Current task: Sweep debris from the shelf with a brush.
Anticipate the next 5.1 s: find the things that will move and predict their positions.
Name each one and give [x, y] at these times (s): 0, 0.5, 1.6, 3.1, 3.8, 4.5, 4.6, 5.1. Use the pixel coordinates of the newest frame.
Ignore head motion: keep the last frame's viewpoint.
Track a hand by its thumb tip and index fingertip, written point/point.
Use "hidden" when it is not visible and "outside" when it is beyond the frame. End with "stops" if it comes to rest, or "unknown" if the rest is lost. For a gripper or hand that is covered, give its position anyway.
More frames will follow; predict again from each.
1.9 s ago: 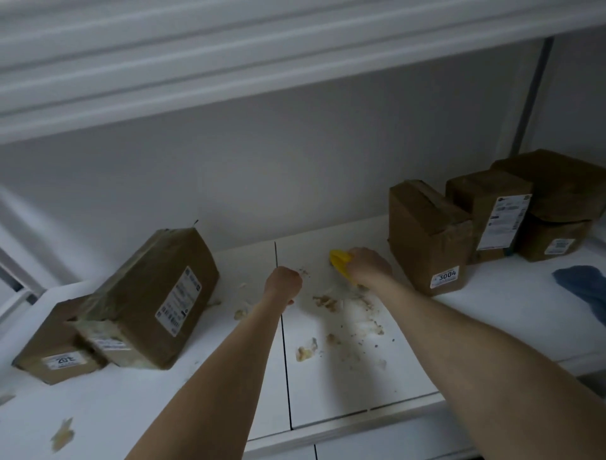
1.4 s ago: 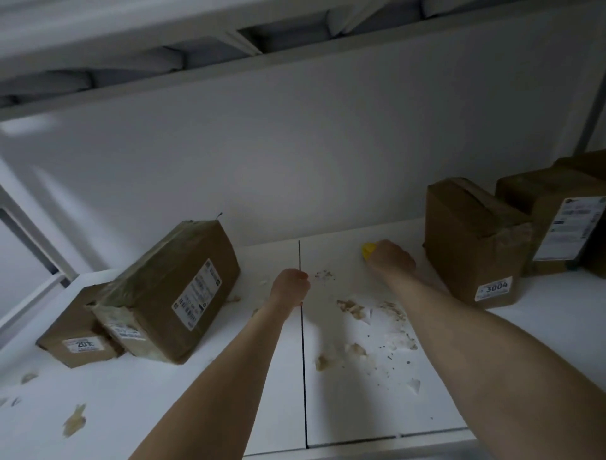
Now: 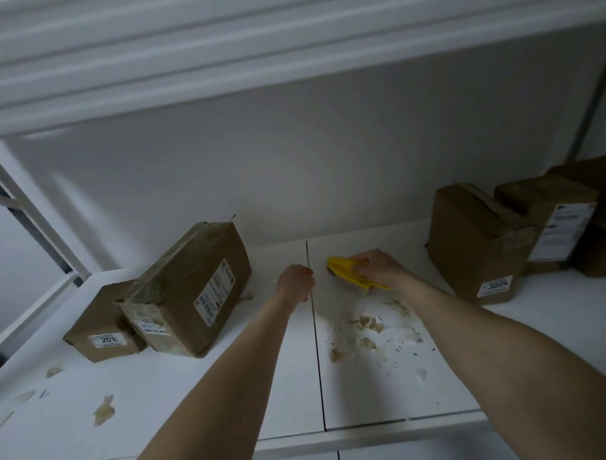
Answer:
yellow scrub brush: [353, 272] [351, 265] [383, 295] [400, 299] [390, 296] [427, 293] [442, 303] [444, 308]
left hand: [308, 281]/[310, 273] [300, 288]/[304, 283] [349, 309]/[351, 299] [333, 313]/[345, 315] [343, 315]/[355, 312] [342, 307]/[352, 309] [345, 309]/[353, 310] [361, 320]/[367, 318]
right hand: [352, 266]/[350, 259] [339, 256]/[345, 257] [369, 280]/[374, 282] [400, 298]/[406, 304] [389, 284]/[398, 303] [430, 290]/[438, 302] [445, 303]/[456, 308] [445, 307]/[454, 312]

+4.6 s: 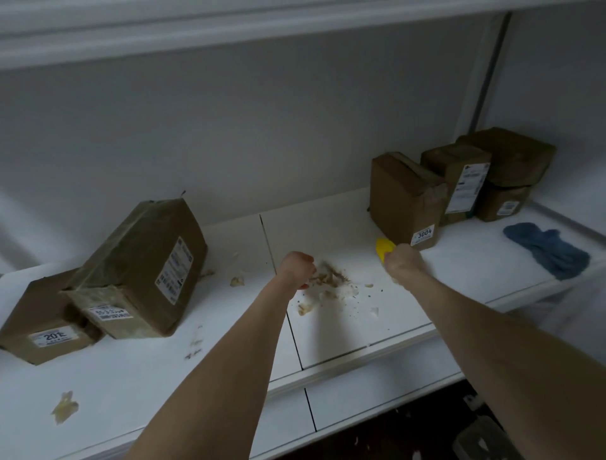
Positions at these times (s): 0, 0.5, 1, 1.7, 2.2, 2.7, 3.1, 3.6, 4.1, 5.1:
yellow scrub brush: [386, 252] [389, 255] [349, 272] [260, 241] [316, 272] [296, 248] [304, 240] [331, 264] [311, 267] [315, 289]
pile of scraps and crumbs: [327, 285] [327, 285] [329, 296] [323, 289] [326, 295] [336, 289] [336, 289] [338, 292] [337, 293] [349, 295]
left hand: [309, 267]/[316, 266] [323, 275]/[329, 272] [315, 276]/[321, 275] [257, 250]/[260, 260] [310, 264]/[309, 278] [283, 256]/[285, 261] [296, 243]/[300, 258] [319, 257]/[315, 269] [300, 267]/[303, 278] [309, 294]/[322, 309]
right hand: [389, 251]/[397, 255] [390, 254]/[396, 258] [350, 268]/[348, 277] [320, 246]/[316, 247] [328, 252]/[326, 253] [346, 250]/[342, 257] [343, 236]/[340, 241] [357, 252]/[352, 256] [353, 268]/[347, 272] [362, 275]/[357, 281]

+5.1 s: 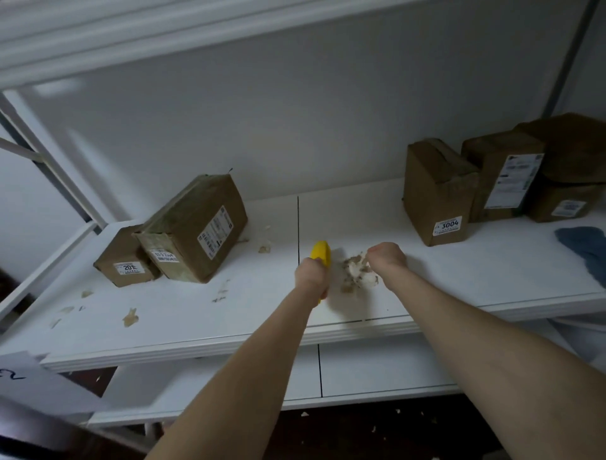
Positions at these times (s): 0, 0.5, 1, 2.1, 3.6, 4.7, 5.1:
yellow scrub brush: [320, 261] [336, 261] [305, 236] [297, 235] [333, 250] [352, 238] [330, 226]
pile of scraps and crumbs: [355, 272] [357, 271] [354, 265] [354, 265] [354, 271] [364, 273] [367, 278]
left hand: [315, 265]/[324, 279] [328, 263]/[335, 281] [298, 233]/[304, 247] [289, 233]/[292, 241] [330, 243]/[330, 256] [343, 232]/[344, 247] [322, 224]/[327, 239]
right hand: [373, 257]/[368, 262] [380, 259]/[377, 267] [346, 241]/[343, 243] [330, 237]/[332, 237] [376, 275]/[376, 274] [395, 258]/[398, 252] [392, 251]/[395, 242]

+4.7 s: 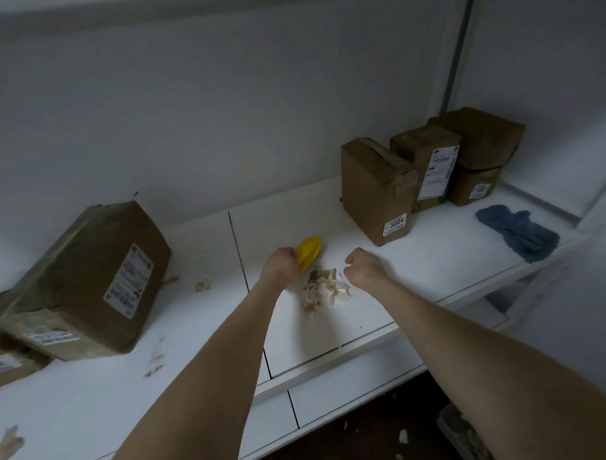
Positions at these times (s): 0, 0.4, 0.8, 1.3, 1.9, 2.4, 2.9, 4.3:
yellow scrub brush: [305, 255] [279, 247] [299, 264] [270, 230] [330, 257] [292, 263] [260, 283] [295, 275]
pile of scraps and crumbs: [323, 288] [327, 295] [327, 295] [327, 295] [329, 295] stops
left hand: [294, 251]/[298, 266] [269, 247]/[278, 262] [287, 262]/[290, 277] [264, 241]/[269, 238] [316, 255]/[316, 268] [281, 268]/[283, 281] [257, 291]/[267, 300] [288, 282]/[295, 285]
right hand: [352, 267]/[352, 259] [349, 261]/[347, 250] [350, 266]/[352, 258] [344, 256]/[344, 246] [357, 251]/[358, 245] [359, 264]/[359, 255] [346, 267]/[345, 256] [367, 272]/[366, 263]

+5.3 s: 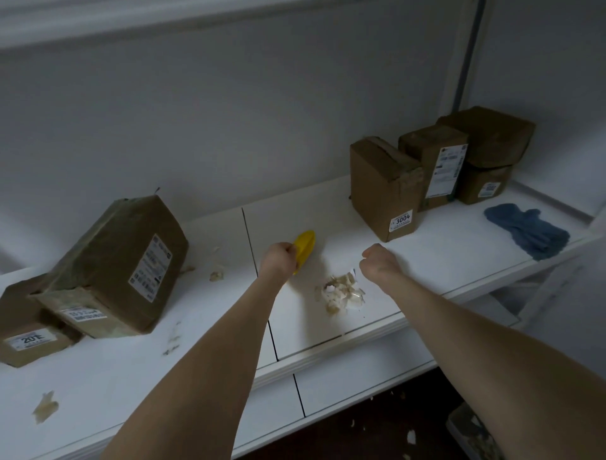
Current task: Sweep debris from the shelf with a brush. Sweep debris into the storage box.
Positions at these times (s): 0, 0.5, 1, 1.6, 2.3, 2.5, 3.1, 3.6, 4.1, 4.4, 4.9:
yellow scrub brush: [301, 250] [307, 263] [304, 263] stops
translucent plastic storage box: [475, 435] [475, 435] [475, 435] [475, 435] [475, 435] [475, 435] [475, 435] [475, 435] [481, 446] [479, 436] [514, 425]
left hand: [290, 250]/[295, 264] [301, 250]/[300, 252] [322, 227]/[318, 216] [476, 260]/[472, 249] [583, 325]/[573, 320] [583, 338]/[578, 334] [542, 407]/[538, 403] [508, 424]/[503, 424] [492, 425]/[489, 420] [499, 423]/[494, 420] [539, 407]/[534, 404]
right hand: [367, 261]/[367, 255] [362, 259]/[361, 249] [379, 246]/[378, 239] [489, 265]/[498, 256] outside outside [560, 426]/[582, 428] [532, 455]/outside [522, 457]/outside [530, 458]/outside [593, 452]/[590, 458]

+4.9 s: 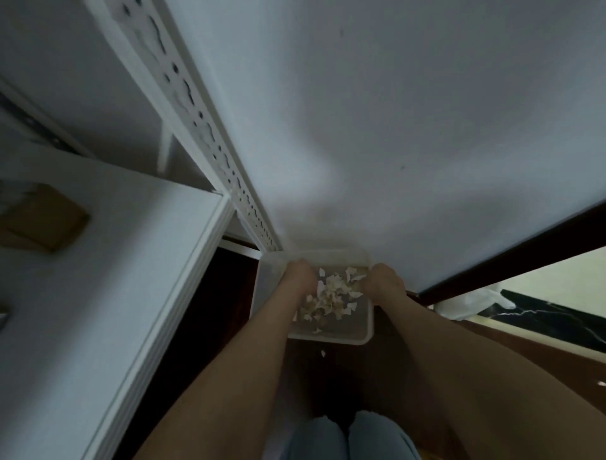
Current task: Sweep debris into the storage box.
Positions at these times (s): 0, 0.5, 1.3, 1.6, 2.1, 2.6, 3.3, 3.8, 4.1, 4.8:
translucent plastic storage box: [313, 296] [326, 268] outside outside outside outside outside outside outside outside
left hand: [308, 277]/[306, 274] [299, 202]/[291, 189] unknown
right hand: [367, 279]/[368, 287] [426, 212]/[431, 227] outside unknown

